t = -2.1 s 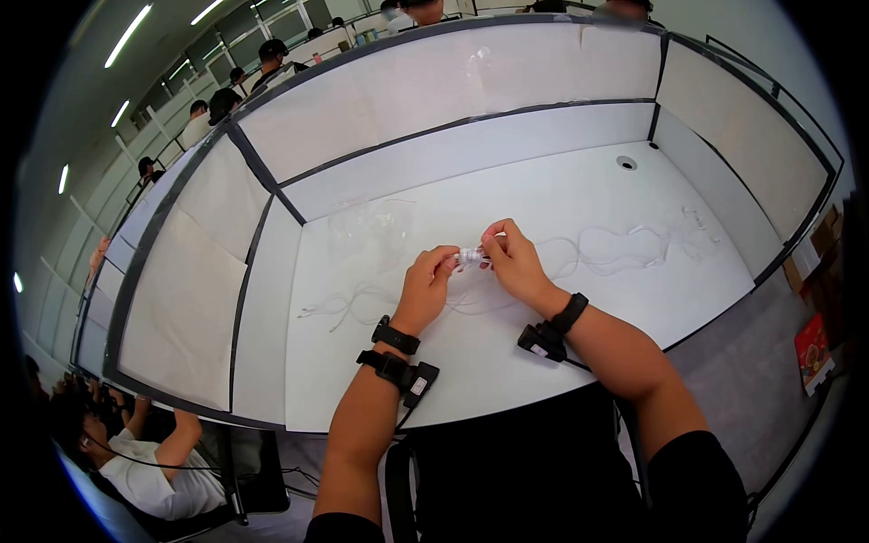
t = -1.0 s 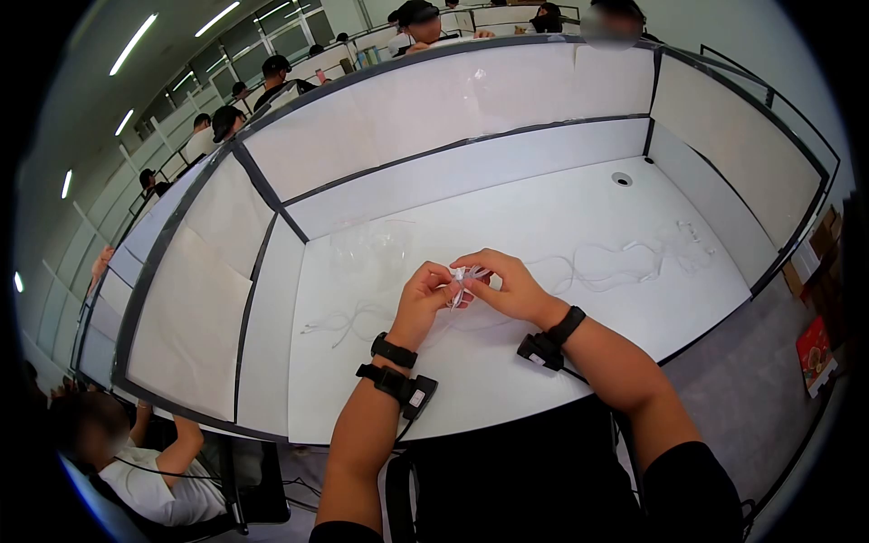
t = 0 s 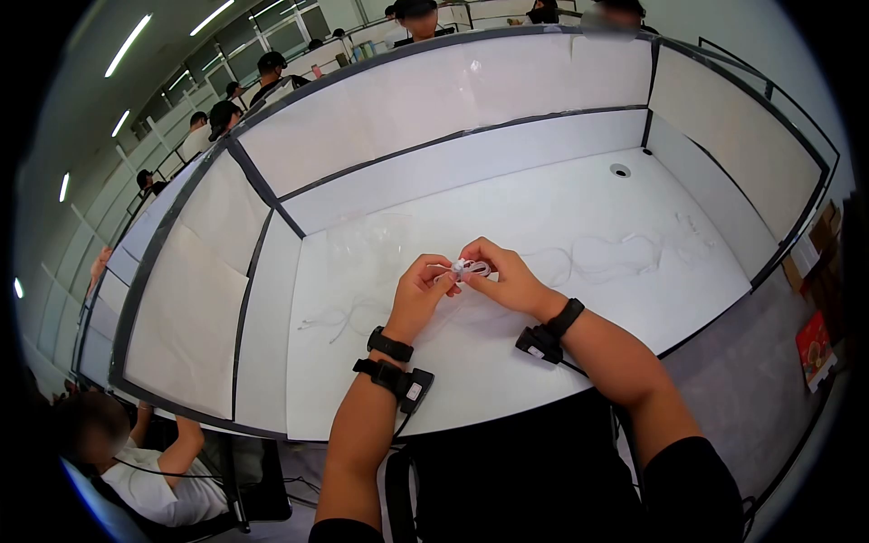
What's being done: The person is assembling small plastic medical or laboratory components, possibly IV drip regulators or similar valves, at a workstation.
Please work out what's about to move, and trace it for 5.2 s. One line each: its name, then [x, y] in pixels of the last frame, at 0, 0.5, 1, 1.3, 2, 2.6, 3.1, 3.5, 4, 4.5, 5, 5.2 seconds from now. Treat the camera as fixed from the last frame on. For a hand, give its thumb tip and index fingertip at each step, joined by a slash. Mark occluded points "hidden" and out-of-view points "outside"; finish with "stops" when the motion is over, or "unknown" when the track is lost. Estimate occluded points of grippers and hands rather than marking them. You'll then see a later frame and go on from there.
coiled white cable: [463, 270] [456, 273] [458, 271] [455, 271] [454, 271] [453, 278] [456, 279] [458, 282] [454, 280] [459, 290] [464, 282] [466, 283]
right hand: [466, 276]/[466, 262] [466, 279]/[462, 260] [465, 278]/[465, 256] [464, 277]/[458, 257] [460, 283]/[456, 256] [467, 267]/[469, 262] [471, 259]/[472, 259] [468, 264]/[470, 262] [470, 279]/[461, 265] [475, 289]/[473, 285] [474, 267]/[478, 269] [482, 268]/[477, 257]

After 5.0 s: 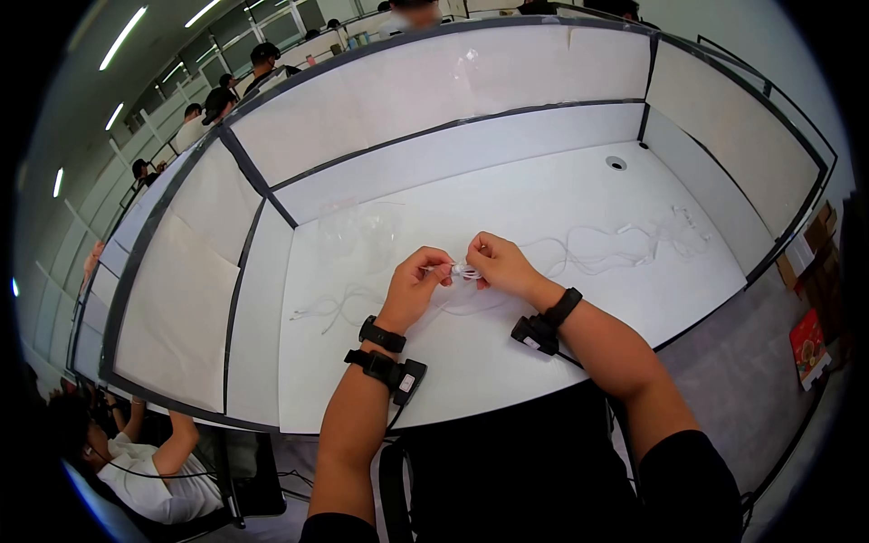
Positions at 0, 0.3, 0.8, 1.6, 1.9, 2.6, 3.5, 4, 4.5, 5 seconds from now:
coiled white cable: [458, 271] [459, 272] [457, 267] [449, 268] [446, 262] [449, 264] [453, 272] [449, 267] [449, 259] [449, 249]
left hand: [448, 266]/[450, 264] [455, 271]/[457, 268] [458, 270]/[456, 265] [456, 277]/[450, 261] [445, 263]/[445, 259] [458, 275]/[451, 264] [448, 273]/[446, 275] [450, 268]/[444, 267] [440, 262]/[438, 254] [439, 257]/[435, 250]
right hand: [467, 257]/[472, 259] [475, 257]/[471, 246] [472, 257]/[468, 256] [458, 259]/[460, 256] [462, 255]/[462, 252] [462, 251]/[464, 246] [459, 270]/[461, 261] [463, 253]/[467, 259] [472, 232]/[469, 229] [449, 269]/[454, 265]

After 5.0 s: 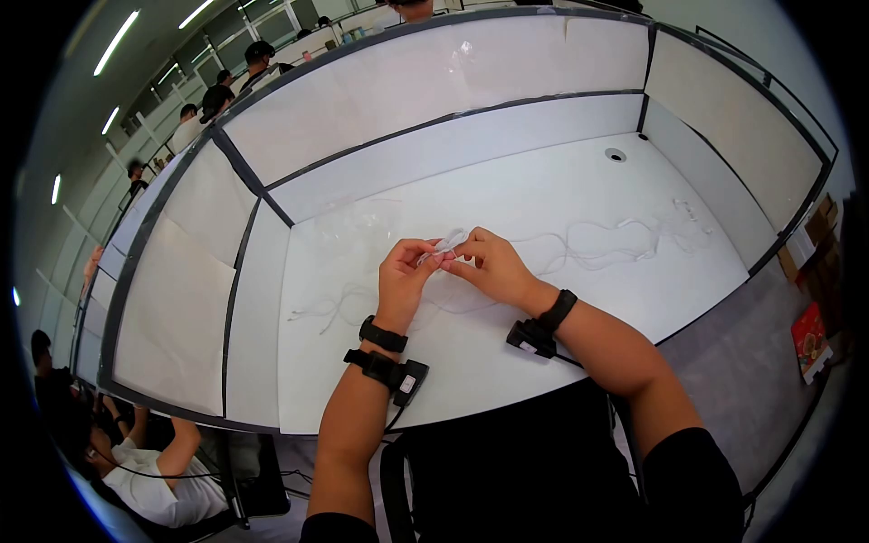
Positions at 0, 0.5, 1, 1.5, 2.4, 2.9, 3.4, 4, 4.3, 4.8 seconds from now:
coiled white cable: [445, 246] [457, 256] [412, 235] [435, 239] [442, 248] stops
white twist tie: hidden [480, 231] [479, 244] [478, 259] [452, 252] [461, 251] [450, 251] stops
left hand: [436, 255]/[432, 247] [450, 263]/[449, 249] [409, 243]/[420, 236] [431, 249]/[439, 241] [440, 254]/[440, 244] [443, 260]/[450, 243] [440, 259]/[449, 244] [438, 257]/[441, 245] stops
right hand: [446, 267]/[451, 262] [485, 216]/[482, 222] [466, 248]/[481, 255] [453, 257]/[450, 230] [456, 254]/[458, 252] [457, 253]/[457, 253] [458, 254]/[455, 256] [455, 254]/[450, 254] [456, 255]/[454, 254] [457, 252]/[453, 246]

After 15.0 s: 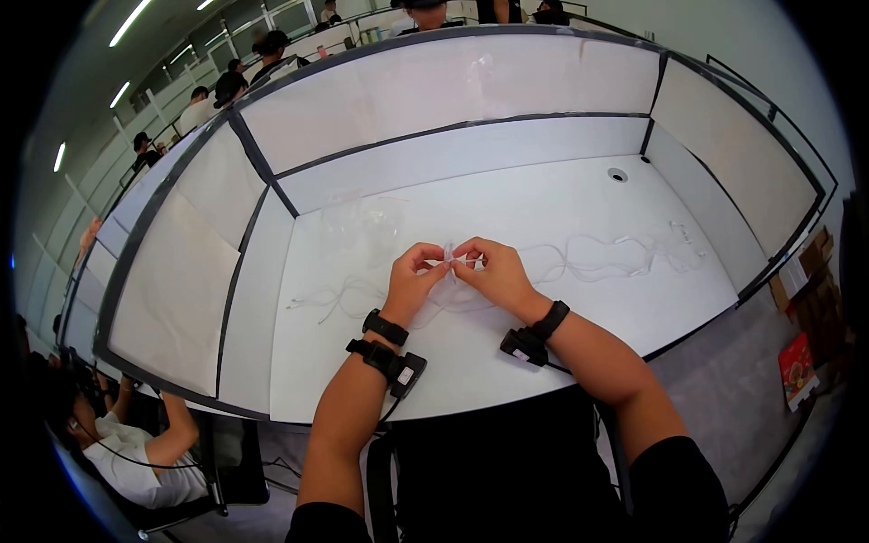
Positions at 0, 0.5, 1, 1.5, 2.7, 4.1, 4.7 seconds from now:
right hand: [456, 266]/[459, 257] [457, 265]/[458, 258] [458, 262]/[458, 255] [457, 264]/[459, 257] [461, 256]/[459, 253] [462, 259]/[467, 258] [493, 248]/[478, 231]

